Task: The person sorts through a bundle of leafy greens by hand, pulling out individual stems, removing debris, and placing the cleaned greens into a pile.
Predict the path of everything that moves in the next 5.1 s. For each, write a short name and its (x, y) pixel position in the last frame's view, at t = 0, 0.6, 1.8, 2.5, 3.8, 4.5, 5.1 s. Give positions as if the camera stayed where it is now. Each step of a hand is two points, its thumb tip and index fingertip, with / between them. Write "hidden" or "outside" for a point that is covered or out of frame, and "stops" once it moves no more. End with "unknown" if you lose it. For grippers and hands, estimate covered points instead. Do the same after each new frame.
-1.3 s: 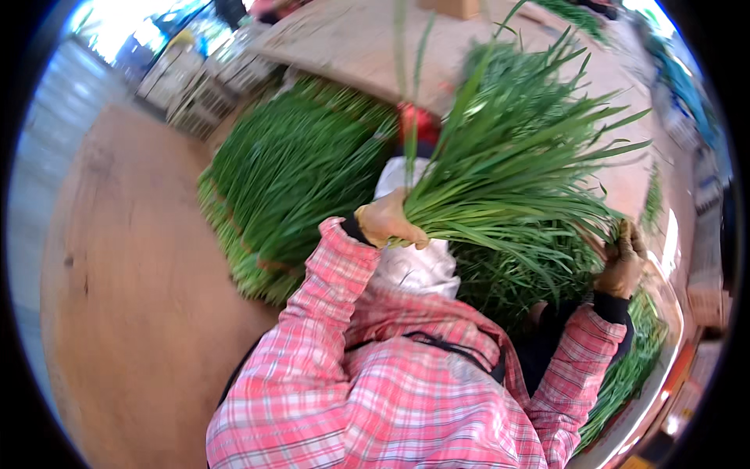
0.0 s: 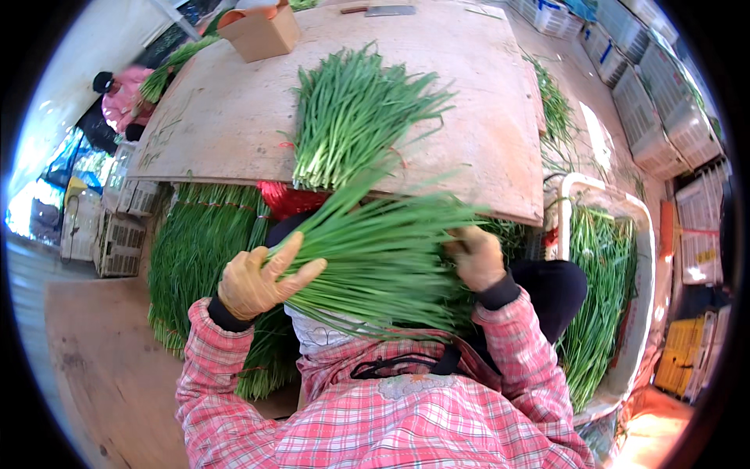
bunch of long green chives: (369, 258) (352, 81) (349, 107) (368, 112) stops
left hand: (272, 260)/(315, 255) (317, 129)/(315, 95) (348, 167)/(313, 125) (332, 155)/(316, 124) (283, 130)/(279, 113) (399, 163)/(405, 136) (569, 384)/(565, 384)
right hand: (455, 234)/(455, 231) (457, 258)/(453, 257) (369, 151)/(371, 144) (384, 199)/(387, 196) (555, 382)/(578, 380) (552, 382)/(557, 382) (549, 382)/(570, 378)

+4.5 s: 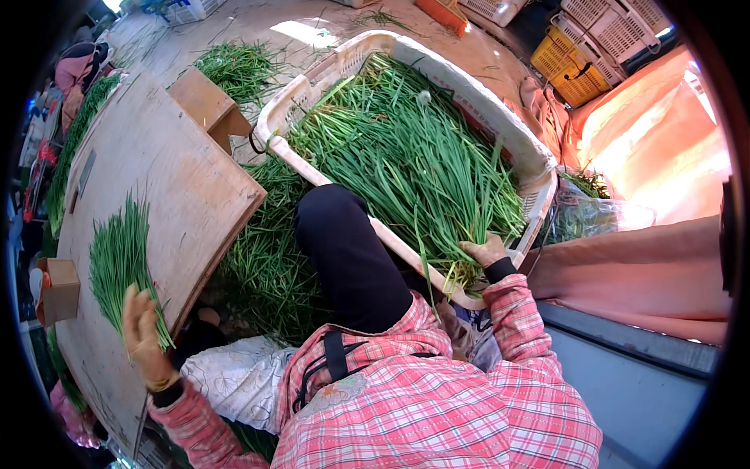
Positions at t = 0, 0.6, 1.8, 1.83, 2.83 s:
bunch of long green chives: (445, 205) (430, 189) (417, 215) stops
left hand: (144, 315)/(132, 294) (457, 251)/(459, 248) (435, 264)/(443, 254) (436, 263)/(442, 253) (436, 261)/(441, 259)
right hand: (461, 245)/(469, 235) (441, 266)/(459, 237) (470, 258)/(479, 241) (473, 258)/(482, 241) (473, 239)/(477, 239)

